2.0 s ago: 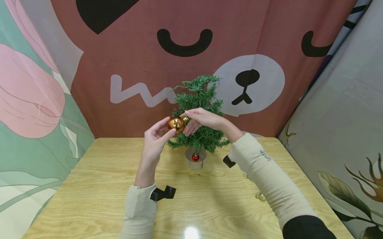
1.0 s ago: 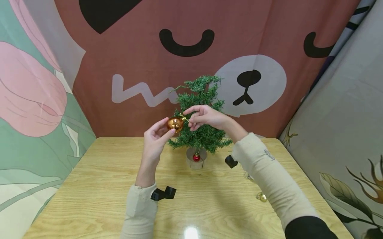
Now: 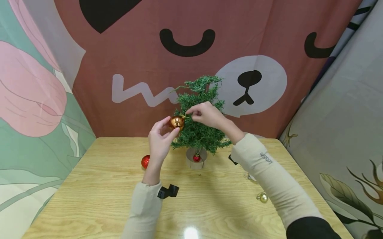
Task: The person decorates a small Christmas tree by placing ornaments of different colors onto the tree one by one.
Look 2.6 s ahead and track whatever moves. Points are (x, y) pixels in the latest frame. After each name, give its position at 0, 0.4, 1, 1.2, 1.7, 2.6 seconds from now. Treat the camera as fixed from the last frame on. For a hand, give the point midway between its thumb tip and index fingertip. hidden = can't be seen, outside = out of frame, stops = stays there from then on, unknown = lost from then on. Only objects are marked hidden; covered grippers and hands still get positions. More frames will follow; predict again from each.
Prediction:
shiny copper ball ornament: (177, 123) (178, 120) (180, 119) (181, 121) (183, 125) (186, 131)
left hand: (176, 122) (178, 119) (181, 118) (181, 118) (186, 124) (189, 130)

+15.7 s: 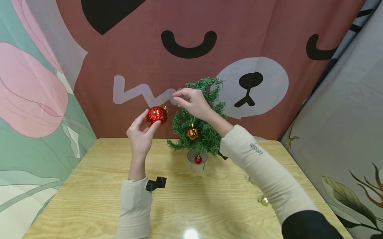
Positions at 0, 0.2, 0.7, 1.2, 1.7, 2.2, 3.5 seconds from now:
right hand: (174, 97) (173, 102) (173, 101) (168, 105) (170, 106) (170, 108) (169, 93)

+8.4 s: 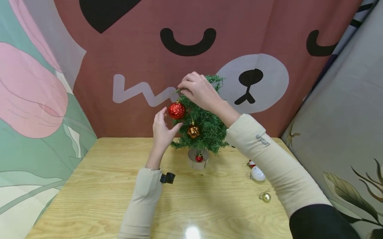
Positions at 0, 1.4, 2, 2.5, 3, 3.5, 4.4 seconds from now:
left hand: (176, 114) (189, 123) (196, 129) (204, 135) (211, 141) (214, 144) (218, 147)
right hand: (180, 90) (231, 100) (248, 114) (260, 134) (266, 154) (265, 163) (272, 184)

